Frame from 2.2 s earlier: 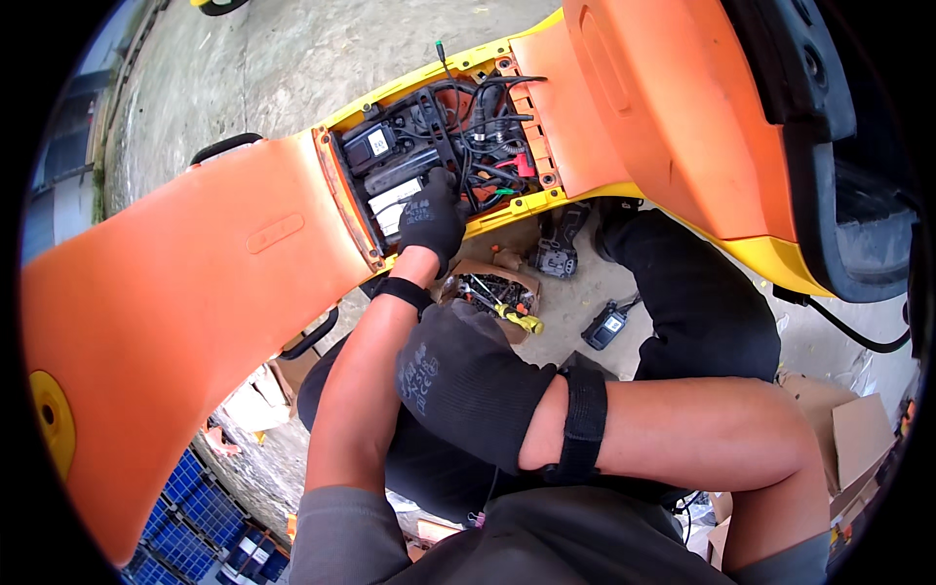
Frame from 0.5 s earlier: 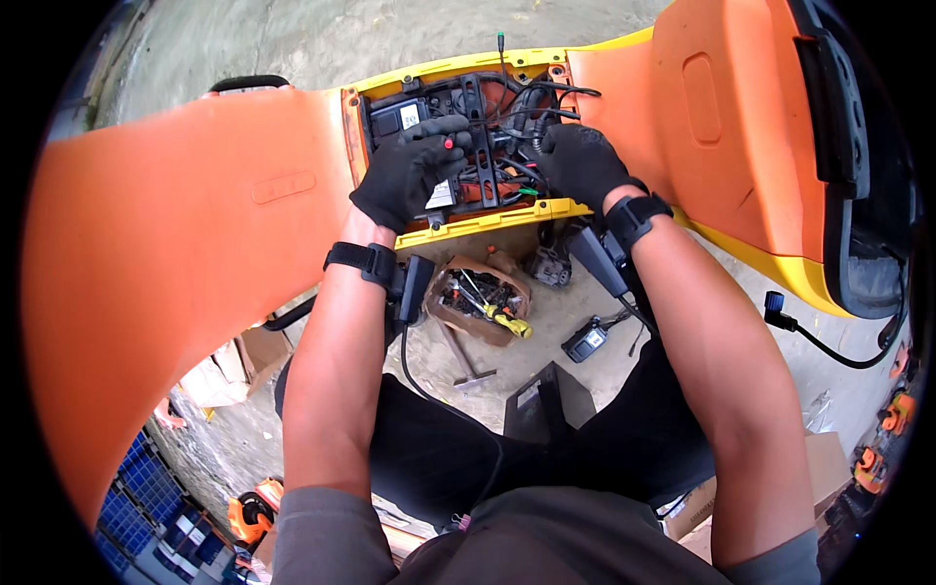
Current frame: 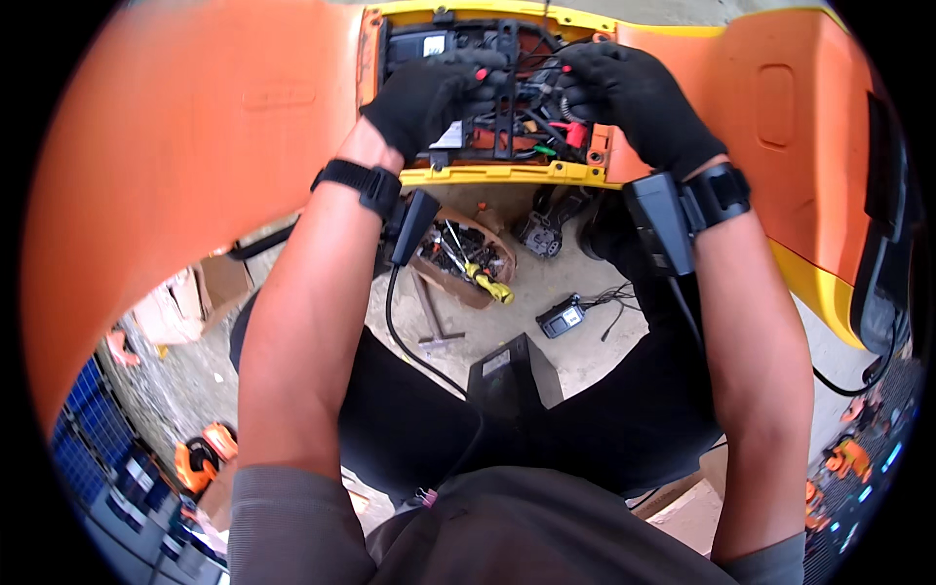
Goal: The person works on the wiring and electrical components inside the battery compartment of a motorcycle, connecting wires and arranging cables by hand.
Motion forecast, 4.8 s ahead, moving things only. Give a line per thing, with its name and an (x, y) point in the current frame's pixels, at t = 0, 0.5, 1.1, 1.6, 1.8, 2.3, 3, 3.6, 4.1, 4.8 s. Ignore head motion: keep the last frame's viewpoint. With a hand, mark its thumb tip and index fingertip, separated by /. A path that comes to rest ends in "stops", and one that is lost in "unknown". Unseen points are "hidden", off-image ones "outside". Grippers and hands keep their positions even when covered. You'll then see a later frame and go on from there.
black cable with red socket connector: (481, 75) (476, 74) (475, 80) (480, 84) (488, 96) (532, 140) (539, 94) (534, 99) stops
black cable with red plug connector: (566, 69) (559, 87) (551, 108) (553, 101) (574, 106) (573, 100) (558, 91) (555, 96) (551, 98) (548, 89)
left hand: (483, 70)/(504, 63) (477, 71)/(495, 63) (473, 76)/(496, 67) (478, 83)/(501, 71) (491, 92)/(509, 73) (519, 145)/(523, 136) (525, 108)/(534, 94) stops
right hand: (576, 57)/(564, 70) (553, 154)/(551, 150) (566, 107)/(551, 99) (567, 98)/(553, 93) (577, 95)/(570, 90) (578, 86)/(572, 92) (576, 72)/(557, 76) (564, 83)/(545, 92) (560, 97)/(547, 93) (560, 87)/(544, 88)

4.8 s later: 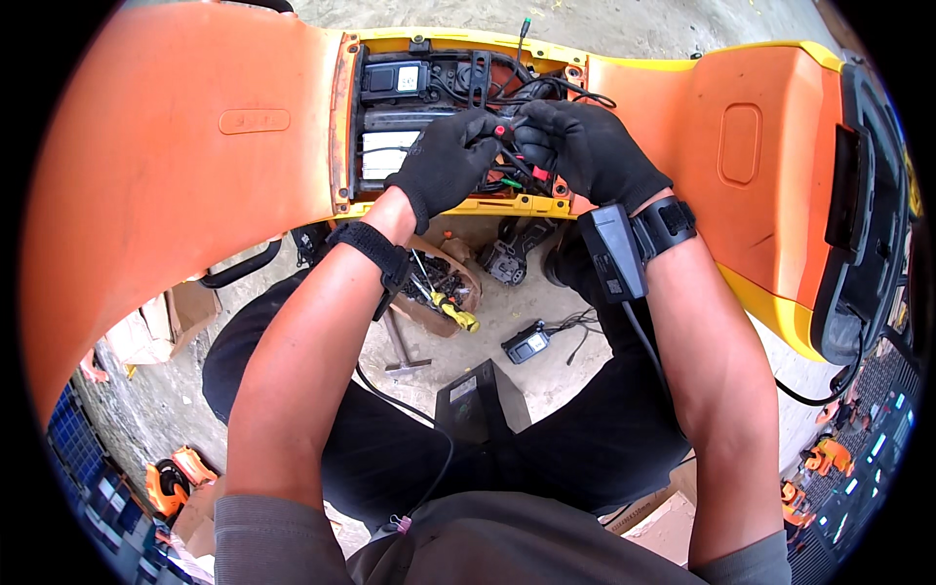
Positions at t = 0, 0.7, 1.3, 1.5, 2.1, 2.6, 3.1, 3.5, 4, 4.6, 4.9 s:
black cable with red socket connector: (499, 130) (496, 118) (502, 122) (500, 123) (507, 124) (510, 123) (513, 123) (516, 124) (516, 122) (506, 120) (506, 121)
black cable with red plug connector: (518, 121) (518, 102) (524, 110) (518, 114) (516, 117) (519, 116) (522, 116) (525, 117) (525, 116) (516, 115) (516, 117)
right hand: (529, 120)/(514, 120) (532, 124)/(522, 100) (541, 96)/(527, 104) (539, 94)/(528, 99) (534, 98)/(529, 97) (536, 100)/(534, 99) (537, 104)/(532, 104) (539, 102)/(533, 105) (538, 100)/(531, 105) (530, 102)/(522, 107) (531, 106)/(519, 111)

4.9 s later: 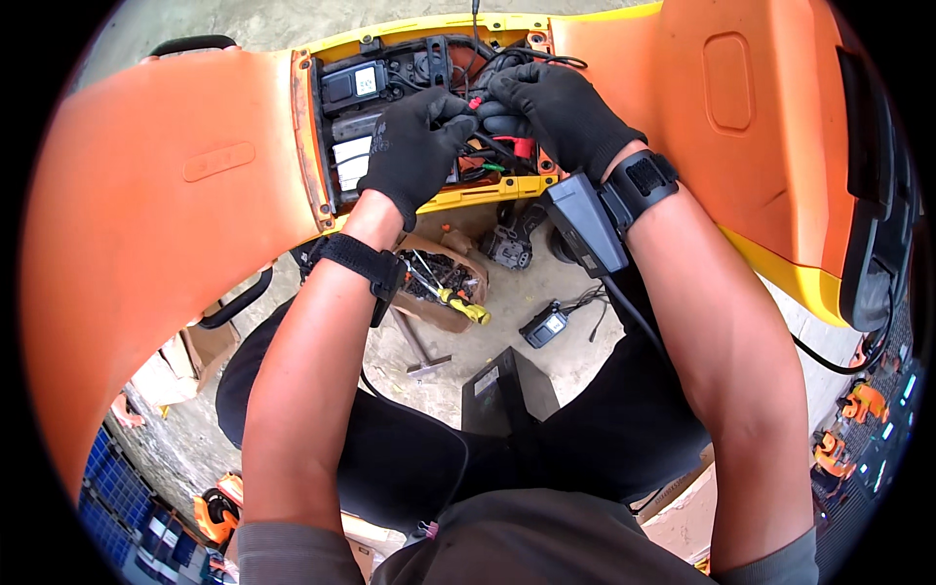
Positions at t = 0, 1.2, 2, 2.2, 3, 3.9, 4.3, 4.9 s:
black cable with red socket connector: (472, 104) (471, 103) (474, 106) (474, 110) (480, 118) (480, 117) (494, 110) hidden
black cable with red plug connector: (481, 98) (480, 96) (481, 99) (481, 103) (488, 111) (487, 112) (507, 89) hidden
left hand: (469, 125)/(465, 117) (468, 121)/(465, 115) (470, 123)/(467, 117) (470, 125)/(467, 119) (477, 133)/(468, 130) (481, 131)/(471, 130) (482, 147)/(481, 123) (421, 133)/(430, 109)
right hand: (494, 83)/(484, 91) (493, 75)/(487, 79) (489, 84)/(494, 83) (489, 87)/(488, 89) (496, 99)/(492, 107) (492, 102)/(491, 111) (515, 69)/(508, 78) (539, 71)/(544, 73)

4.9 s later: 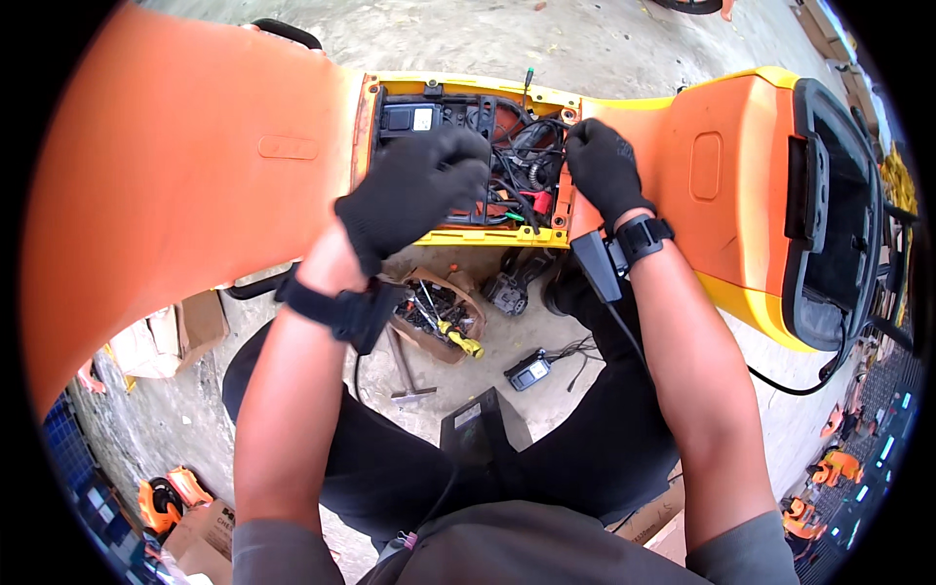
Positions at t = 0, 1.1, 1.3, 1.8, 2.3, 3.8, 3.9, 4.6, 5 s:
thin black cable with black plug: hidden (538, 134) (524, 136) (548, 148) (546, 162) (517, 144) (513, 142) (532, 127) (535, 123)
left hand: (480, 173)/(485, 157) (412, 115)/(402, 103) (397, 119)/(387, 108) (405, 115)/(390, 109) (414, 122)/(400, 118) (436, 143)/(422, 129) (435, 144)/(419, 128) (404, 138)/(394, 127) (402, 149)/(391, 133)
right hand: (565, 141)/(568, 143) (546, 167)/(538, 149) (541, 156)/(537, 142) (553, 167)/(557, 152) (556, 181)/(549, 170) (536, 137)/(520, 131) (534, 135)/(517, 130) (558, 121)/(532, 123) (561, 116)/(534, 117)

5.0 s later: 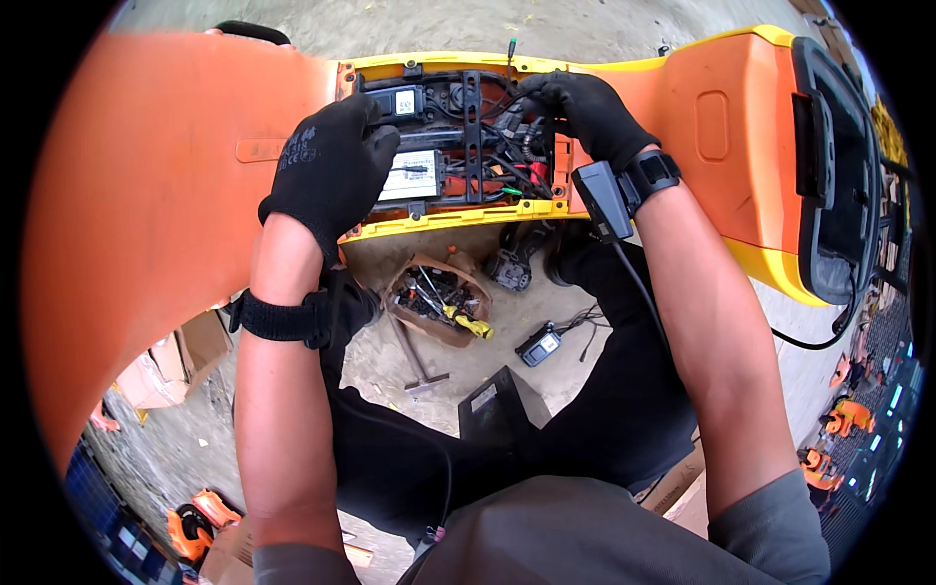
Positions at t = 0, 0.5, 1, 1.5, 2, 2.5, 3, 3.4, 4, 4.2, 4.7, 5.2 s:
thin black cable with black plug: (521, 94) (527, 101) (539, 105) (526, 111) (499, 153) (470, 135) (476, 129) (492, 120) (496, 136) (501, 133) (498, 131) (499, 142)
left hand: (386, 134)/(373, 120) (387, 142)/(374, 122) (391, 144)/(378, 126) (397, 153)/(380, 128) (397, 166)/(392, 140) (396, 161)/(402, 150) (393, 157)/(397, 143) (436, 152)/(437, 138) (493, 193)/(497, 171) (493, 191)/(496, 173) (493, 196)/(495, 177) (494, 183)/(491, 171)
right hand: (547, 84)/(519, 87) (538, 96)/(529, 100) (553, 114)/(546, 104) (540, 121)/(532, 108) (522, 161)/(497, 148) (478, 130)/(466, 131) (488, 116)/(480, 121) (499, 108)/(489, 116) (508, 114)/(500, 121) (513, 112)/(510, 119) (515, 149)/(503, 128) (506, 133)/(498, 139)

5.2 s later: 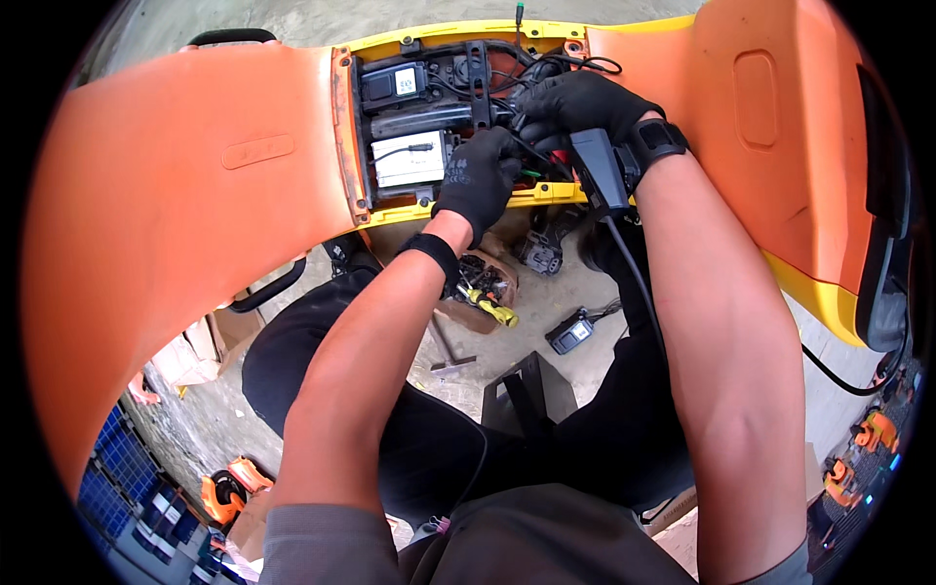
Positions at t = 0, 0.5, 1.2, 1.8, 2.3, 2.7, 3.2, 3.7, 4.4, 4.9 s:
thin black cable with black plug: (516, 118) (523, 123) (518, 120) (520, 119) (524, 123) (528, 129) (531, 137) (530, 135) (532, 121) (531, 124)
left hand: (513, 163)/(509, 151) (515, 163)/(512, 148) (515, 155)/(512, 144) (514, 153)/(513, 142) (517, 153)/(515, 144) (516, 155)/(511, 146) (512, 155)/(513, 144) (511, 147)/(509, 138) (516, 142)/(511, 132) (518, 159)/(509, 143)
right hand: (523, 108)/(516, 115) (530, 121)/(524, 123) (527, 102)/(518, 108) (537, 98)/(525, 99) (534, 113)/(525, 116) (531, 114)/(524, 124) (544, 140)/(523, 129) (544, 137)/(527, 129) (535, 123)/(536, 117) (542, 120)/(534, 117)

